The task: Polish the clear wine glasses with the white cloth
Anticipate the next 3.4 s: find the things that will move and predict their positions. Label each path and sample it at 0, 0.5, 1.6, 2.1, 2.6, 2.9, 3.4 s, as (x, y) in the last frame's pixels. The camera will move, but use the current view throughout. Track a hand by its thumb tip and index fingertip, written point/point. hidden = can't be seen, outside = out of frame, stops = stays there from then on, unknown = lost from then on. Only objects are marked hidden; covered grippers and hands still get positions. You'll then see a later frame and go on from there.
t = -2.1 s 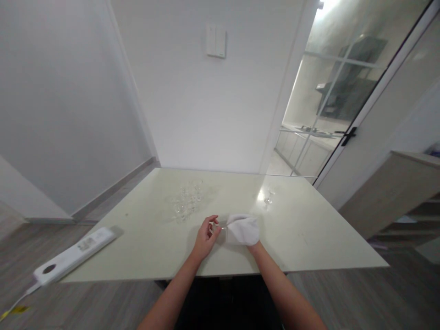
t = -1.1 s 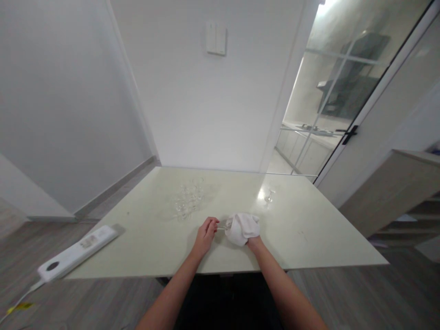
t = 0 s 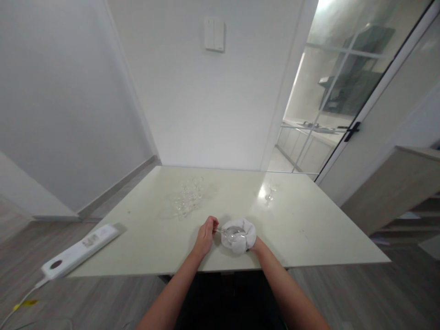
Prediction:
white cloth: (241, 236) (240, 236) (241, 237) (242, 235) (249, 223) (246, 225) (246, 226)
clear wine glass: (230, 234) (230, 233) (231, 235) (231, 234) (236, 222) (236, 224) (243, 215)
left hand: (212, 219)/(218, 227) (211, 222)/(217, 228) (212, 220)/(217, 228) (213, 220)/(218, 227) (229, 231)/(224, 230) (236, 247)/(231, 237) (236, 244)/(230, 244)
right hand: (231, 238)/(227, 234) (229, 235)/(226, 232) (229, 239)/(225, 232) (231, 232)/(230, 231) (254, 214)/(243, 218) (246, 222)/(246, 221) (247, 217)/(243, 220)

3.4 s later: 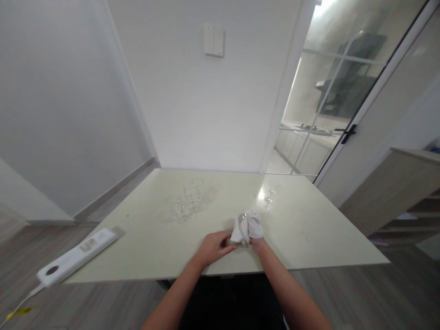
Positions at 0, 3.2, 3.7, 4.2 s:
white cloth: (246, 229) hidden (241, 242) (240, 241)
clear wine glass: (243, 218) hidden (230, 230) (225, 234)
left hand: (236, 247)/(230, 247) (228, 242)/(230, 243) (227, 242)/(223, 228) (227, 240)/(222, 231)

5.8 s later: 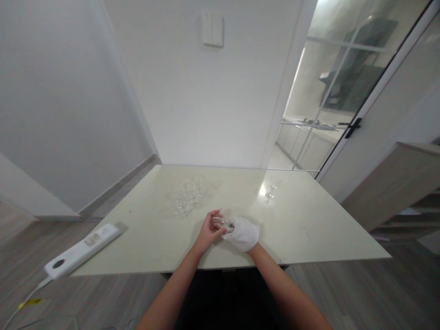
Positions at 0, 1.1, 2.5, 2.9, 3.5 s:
white cloth: (243, 234) (243, 233) (244, 233) (244, 234) (250, 224)
left hand: (225, 229)/(219, 213) (222, 225)/(219, 213) (221, 222)/(216, 212) (222, 224)/(217, 213) (218, 219)/(215, 212)
right hand: (224, 231)/(226, 228) (223, 232)/(227, 229) (226, 228)/(229, 227) (219, 229)/(217, 231) (236, 215)/(233, 219)

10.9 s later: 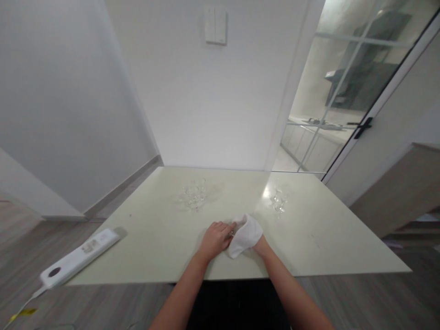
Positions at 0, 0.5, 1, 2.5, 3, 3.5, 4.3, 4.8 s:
left hand: (231, 236)/(236, 225) (217, 219)/(221, 228) (215, 219)/(219, 228) (219, 219)/(220, 228) (220, 223)/(221, 231) (219, 224)/(221, 231) (224, 228)/(222, 230) (225, 228)/(225, 225)

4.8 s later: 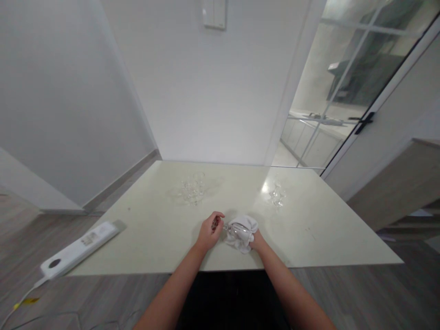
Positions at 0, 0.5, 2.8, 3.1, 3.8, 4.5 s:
clear wine glass: (236, 230) (236, 231) (242, 218) (238, 219) (230, 220) (226, 220)
left hand: (223, 222)/(224, 219) (222, 221)/(221, 223) (232, 226)/(229, 222) (234, 226)/(236, 225) (227, 225)/(229, 214) (228, 226)/(225, 210)

